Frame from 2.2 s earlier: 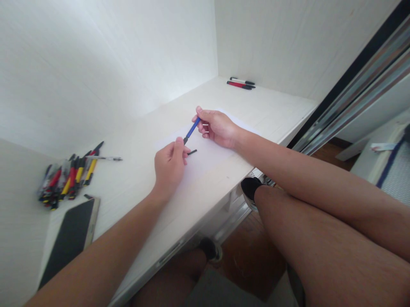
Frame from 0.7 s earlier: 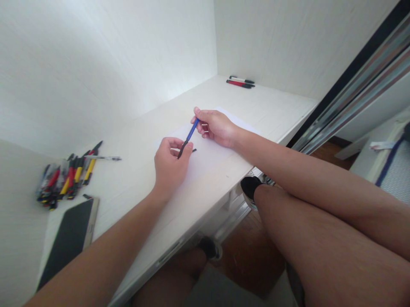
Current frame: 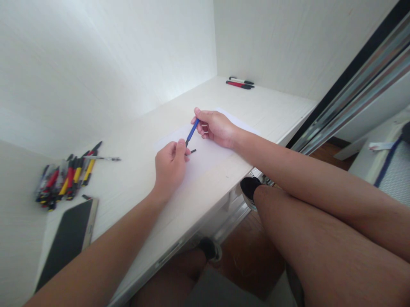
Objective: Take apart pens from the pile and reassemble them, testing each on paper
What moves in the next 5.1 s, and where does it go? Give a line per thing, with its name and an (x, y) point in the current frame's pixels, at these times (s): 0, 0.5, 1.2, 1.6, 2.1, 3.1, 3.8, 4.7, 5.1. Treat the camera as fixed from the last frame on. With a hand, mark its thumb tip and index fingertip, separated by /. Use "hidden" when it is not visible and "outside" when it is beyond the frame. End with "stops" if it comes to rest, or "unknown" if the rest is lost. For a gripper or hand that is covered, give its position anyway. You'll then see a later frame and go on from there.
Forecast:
blue pen barrel: (193, 130) (193, 129) (207, 126) (214, 125) (211, 128) (209, 128) hidden hidden (215, 136)
thin ink refill: hidden hidden (195, 137) (191, 137) (191, 136) (191, 135) (190, 126) (193, 120) (198, 117)
left hand: (182, 139)/(189, 154) (189, 142)/(187, 151) (186, 145)/(191, 142) (183, 143)/(187, 141) (183, 144)/(186, 141) (182, 145)/(186, 141) (180, 136)/(183, 138) stops

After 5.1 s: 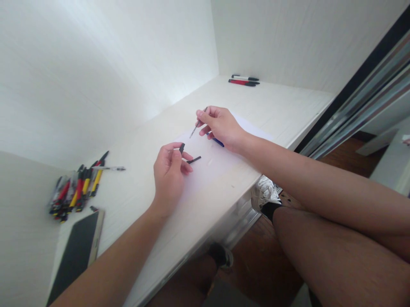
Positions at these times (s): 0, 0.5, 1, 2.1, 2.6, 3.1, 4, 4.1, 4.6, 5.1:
black pen grip section: (181, 149) (176, 149) (163, 156) (160, 157) (161, 156) (162, 156) (151, 156) stops
thin ink refill: (199, 122) (195, 125) (190, 132) (192, 130) (190, 133) (190, 134) (189, 159) stops
left hand: (182, 147)/(182, 146) (176, 149)/(178, 147) (185, 151)/(173, 162) (185, 155)/(172, 160) (185, 155)/(171, 161) (187, 154)/(172, 160) (174, 154)/(160, 157) stops
right hand: (192, 109)/(202, 120) (189, 114)/(199, 124) (184, 128)/(191, 136) (187, 120)/(195, 130) (183, 132)/(191, 138) (183, 130)/(191, 138) (187, 172)/(192, 171) (187, 171)/(192, 173) (193, 173)/(193, 174) (194, 172)/(193, 174)

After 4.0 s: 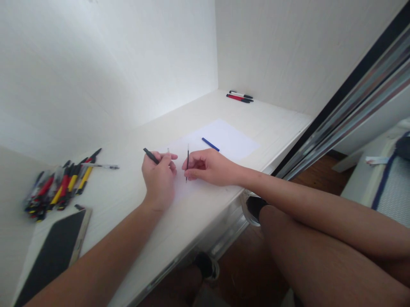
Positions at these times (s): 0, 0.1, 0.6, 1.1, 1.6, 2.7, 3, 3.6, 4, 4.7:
black pen grip section: (151, 156) (151, 156) (151, 156) (152, 156) (153, 156) (154, 155) (154, 155) (155, 155) (162, 157) (167, 159)
thin ink refill: (188, 162) (188, 162) (187, 163) (188, 163) (188, 164) (188, 165) (189, 164) (189, 164) (204, 137) (204, 136)
small pen spring: (168, 151) (169, 150) (169, 151) (170, 151) (170, 151) (172, 151) (172, 151) (172, 151) (183, 151) (191, 155)
left hand: (173, 157)/(159, 157) (173, 157)/(159, 158) (173, 156)/(160, 158) (173, 157)/(160, 157) (174, 157)/(161, 158) (175, 157)/(163, 158) (175, 157)/(163, 158) (175, 156)/(163, 158) (186, 157)/(171, 162) (191, 160)/(174, 170)
right hand: (184, 174)/(189, 173) (185, 173)/(189, 175) (190, 176)/(190, 177) (190, 175)/(189, 176) (190, 175)/(189, 176) (189, 175)/(189, 177) (189, 174)/(189, 176) (189, 174)/(190, 177) (193, 142)/(199, 144) (195, 141)/(201, 142)

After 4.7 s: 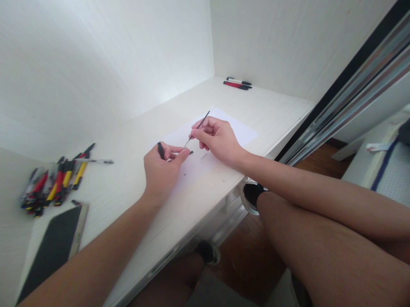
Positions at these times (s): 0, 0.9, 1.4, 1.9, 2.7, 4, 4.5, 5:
black pen grip section: (161, 151) (162, 152) (162, 151) (168, 149) (178, 147) (186, 148) (170, 151) (169, 148)
thin ink refill: (199, 125) (197, 135) (197, 131) (201, 126) (201, 126) (191, 138) (166, 133) (167, 133)
right hand: (190, 130)/(196, 132) (187, 126)/(187, 143) (185, 140)/(189, 139) (190, 134)/(198, 113) (191, 129)/(203, 107) (188, 128)/(183, 120) (205, 114)/(200, 112) (207, 138)/(197, 138)

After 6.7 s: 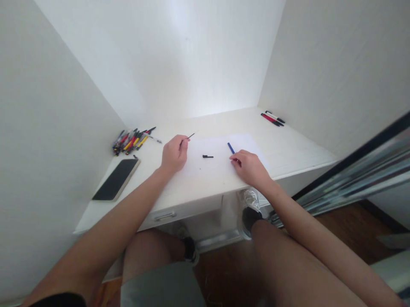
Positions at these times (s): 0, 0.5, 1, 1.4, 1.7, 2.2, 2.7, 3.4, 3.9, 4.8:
black pen grip section: (186, 140) (184, 153) (182, 158) (176, 158) stops
thin ink refill: (190, 136) (189, 150) (190, 154) (190, 154) (190, 154) (190, 154) (190, 154) (190, 154) hidden hidden
left hand: (186, 142)/(190, 143) (186, 153)/(186, 156) (182, 161)/(176, 148) (205, 179)/(196, 160) (233, 193)/(232, 175) (230, 190)/(228, 172) (230, 189)/(228, 174) (228, 173)/(233, 170) unknown
right hand: (234, 161)/(229, 161) (232, 162)/(228, 160) (238, 165)/(234, 161) (236, 165)/(231, 159) (236, 164)/(230, 160) (236, 164)/(230, 161) (241, 161)/(233, 158) (237, 164)/(232, 164) (243, 162)/(235, 159) (198, 130)/(202, 128)

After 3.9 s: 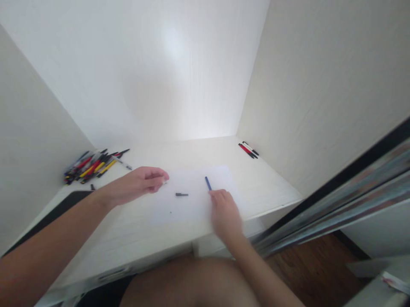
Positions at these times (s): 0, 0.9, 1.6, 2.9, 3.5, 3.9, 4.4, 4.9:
right hand: (215, 199)/(208, 194) (167, 166)/(173, 162) (170, 175)/(175, 172) (171, 180)/(170, 174) (171, 181)/(171, 175) (171, 182)/(169, 179) (194, 179)/(201, 174) (210, 188)/(208, 186)

